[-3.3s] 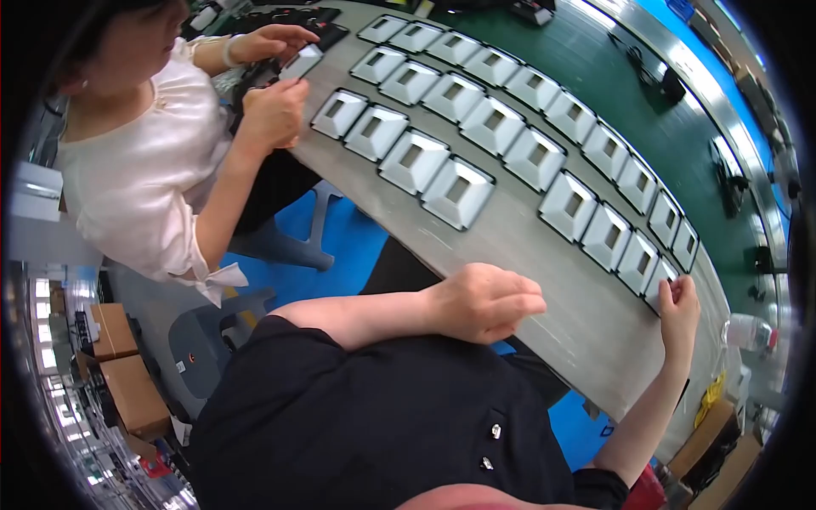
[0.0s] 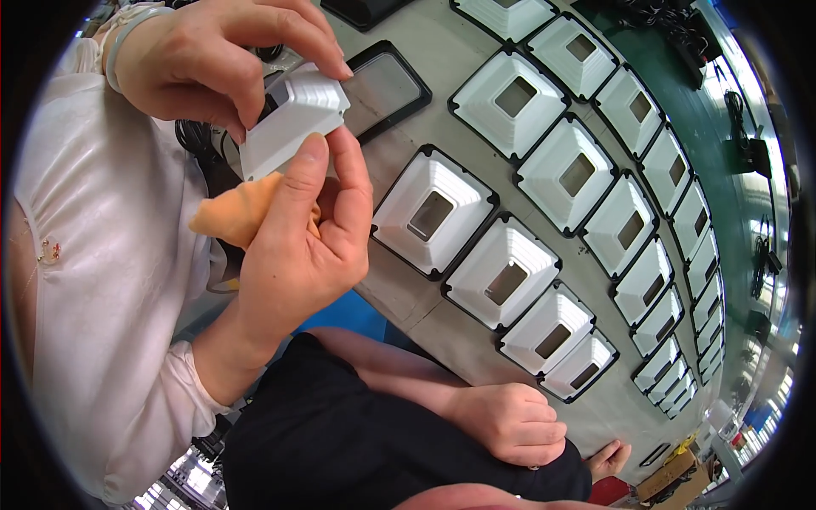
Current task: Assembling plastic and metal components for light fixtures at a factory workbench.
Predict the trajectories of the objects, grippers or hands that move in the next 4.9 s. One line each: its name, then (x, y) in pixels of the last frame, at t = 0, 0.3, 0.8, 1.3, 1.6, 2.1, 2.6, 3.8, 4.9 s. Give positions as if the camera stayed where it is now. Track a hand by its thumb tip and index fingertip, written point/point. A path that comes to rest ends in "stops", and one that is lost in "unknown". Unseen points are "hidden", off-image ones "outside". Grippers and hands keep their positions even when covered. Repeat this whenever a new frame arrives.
white plastic reflector: (293, 115) (293, 115) (293, 115) (293, 115) (293, 115) (293, 115) (573, 300) hidden hidden
right hand: (604, 443)/(607, 447) (615, 441)/(606, 456) (618, 442)/(609, 453) (618, 430)/(606, 441) (613, 428)/(605, 437) (608, 449)/(625, 422) (645, 490)/(648, 462) unknown

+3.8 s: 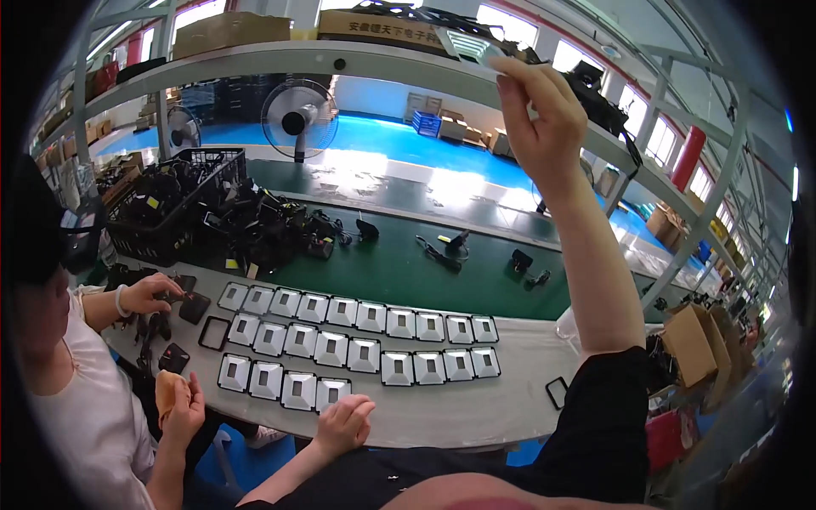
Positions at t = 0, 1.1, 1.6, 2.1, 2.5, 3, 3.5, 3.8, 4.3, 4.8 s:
stack of white reflectors: hidden (610, 334) (612, 326) (608, 326) (612, 329) (465, 373) (328, 393) (310, 398) (308, 399) (296, 395)
left hand: (363, 414)/(370, 404) (337, 409)/(347, 401) (344, 423)/(355, 408) (344, 422)/(355, 406) (348, 422)/(359, 406) (428, 358)/(456, 368) (308, 382)/(352, 375) (298, 396)/(344, 377) (297, 386)/(338, 376) (296, 386)/(314, 371)
right hand: (505, 82)/(501, 70) (553, 375)/(552, 371) (606, 336)/(612, 329) (611, 331)/(614, 328) (607, 331)/(608, 328) (456, 391)/(455, 357) (355, 430)/(333, 363) (347, 441)/(320, 369) (343, 442)/(312, 369) (321, 426)/(294, 368)

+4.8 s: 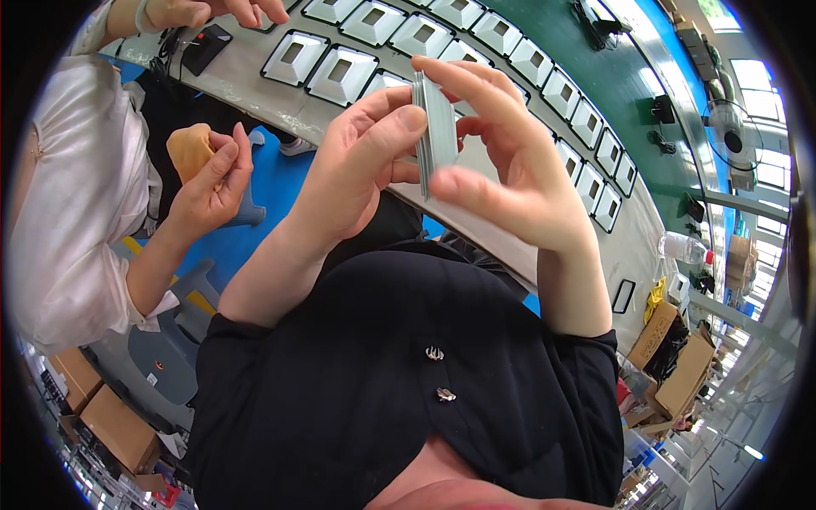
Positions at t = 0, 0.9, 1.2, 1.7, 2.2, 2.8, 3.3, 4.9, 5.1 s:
stack of white reflectors: (433, 131) (417, 120) (446, 100) (570, 175) (606, 294) (621, 300) (591, 268) (514, 314) (505, 272)
white plastic reflector: hidden hidden (371, 109) (245, 34) (285, 20) stops
black frame with glass pane: (624, 296) (624, 296) (624, 296) (624, 296) (624, 296) (607, 280) (533, 247) (555, 251) (555, 251)
left hand: (412, 104)/(444, 91) (389, 100)/(423, 83) (328, 88)/(359, 76) (223, 45)/(242, 32) (523, 192)/(522, 232) (537, 259)/(550, 236) (472, 270)/(525, 246) (510, 277)/(518, 229) (497, 238)/(503, 191)
right hand: (427, 201)/(425, 70) (432, 141)/(415, 57) (459, 91)/(449, 46) (565, 159)/(565, 131) (537, 247)/(551, 230) (587, 292)/(604, 289) (520, 279)/(540, 260) (532, 282)/(541, 286) (486, 260)/(504, 265)

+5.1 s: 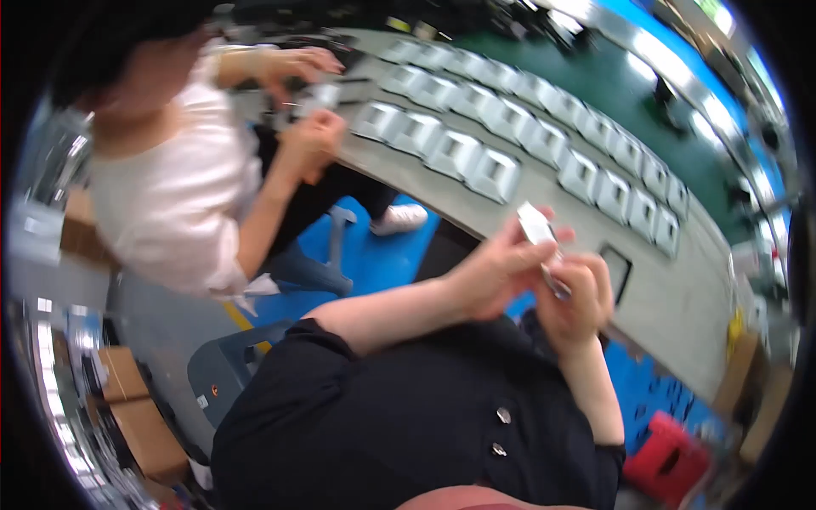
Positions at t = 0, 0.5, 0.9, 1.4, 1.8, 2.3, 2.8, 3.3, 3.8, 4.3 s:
stack of white reflectors: (541, 240) (493, 309) (506, 311) (501, 316) (489, 315) (485, 275) (466, 271) (480, 281) (488, 301) (464, 278)
white plastic reflector: hidden hidden hidden hidden (572, 321) (581, 288) (634, 299) (611, 280) (604, 268) (551, 222)
black frame with glass pane: (615, 272) (615, 272) (615, 272) (615, 272) (615, 272) (615, 272) (615, 272) (615, 272) (610, 262) (553, 221)
left hand: (545, 240)/(551, 210) (552, 299)/(563, 277) (565, 303)/(572, 283) (561, 335)/(574, 263) (562, 335)/(575, 271) (543, 288)/(562, 243) (549, 249)/(553, 236) (578, 239)/(575, 236) (586, 237)/(579, 240) (489, 233)/(506, 210)
right hand: (541, 273)/(556, 266) (516, 337)/(558, 250) (514, 354)/(570, 257) (577, 308)/(575, 270) (570, 313)/(571, 279) (604, 295)/(602, 279) (626, 332)/(636, 302) (609, 317)/(614, 305) (601, 311)/(607, 295) (553, 256)/(553, 244)

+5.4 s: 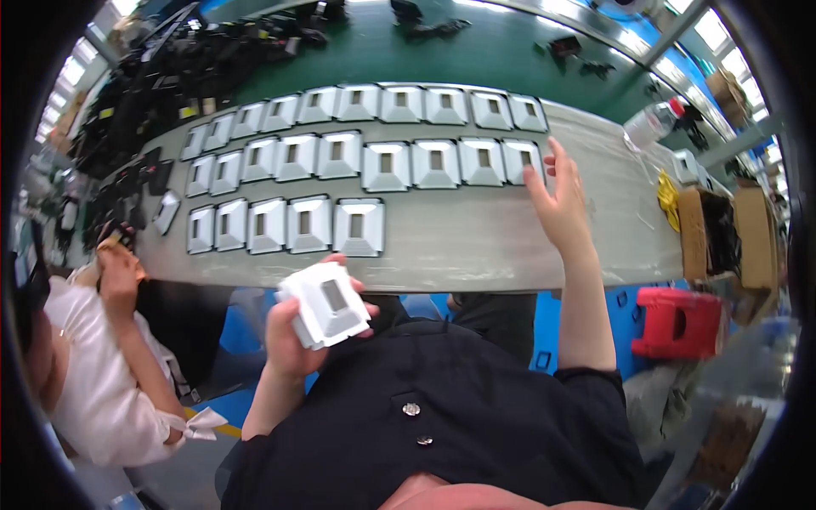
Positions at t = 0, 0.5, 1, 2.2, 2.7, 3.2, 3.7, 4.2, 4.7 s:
stack of white reflectors: (325, 303) (346, 337) (395, 305) (671, 174) stops
bunch of black plastic frames: hidden hidden hidden (727, 221) (726, 221) (725, 224) (725, 225) (743, 222) (628, 209)
left hand: (293, 296)/(341, 257) (319, 318)/(373, 320) (334, 278)/(321, 235) (140, 255)/(132, 243) (479, 335)/(484, 324) (629, 242)/(648, 222) (641, 195)/(649, 185) (627, 222)/(639, 206) (581, 265)/(595, 205)
right hand: (527, 172)/(552, 142) (369, 376)/(343, 322) (443, 349)/(453, 257) (703, 224)/(723, 199) (710, 224)/(719, 203) (717, 232)/(718, 206) (720, 229)/(720, 219) (733, 226)/(739, 211) (601, 226)/(594, 211)

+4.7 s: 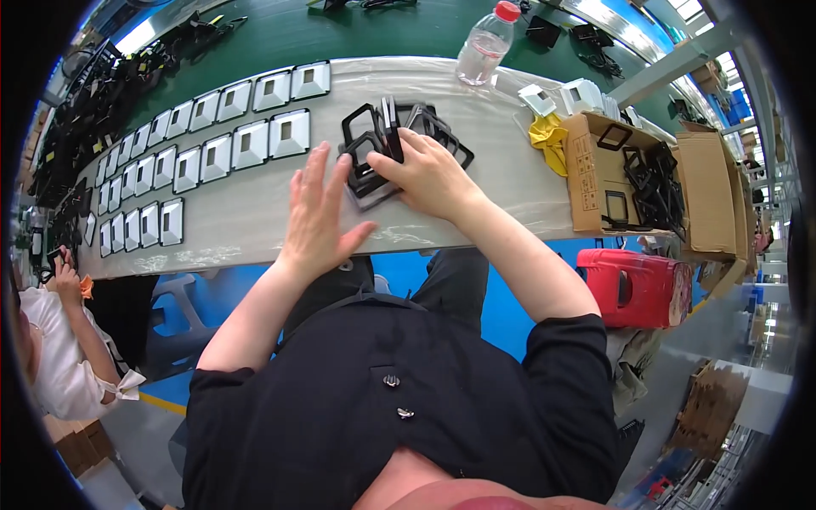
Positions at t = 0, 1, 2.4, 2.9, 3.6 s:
bunch of black plastic frames: (653, 178) (649, 168) hidden (654, 164) (502, 127)
left hand: (370, 222)/(346, 153) (408, 210)/(409, 153) unknown
right hand: (401, 174)/(375, 158) (648, 199)/(664, 174) (656, 189)/(662, 170) (673, 188)/(680, 170) (507, 149)/(496, 112)

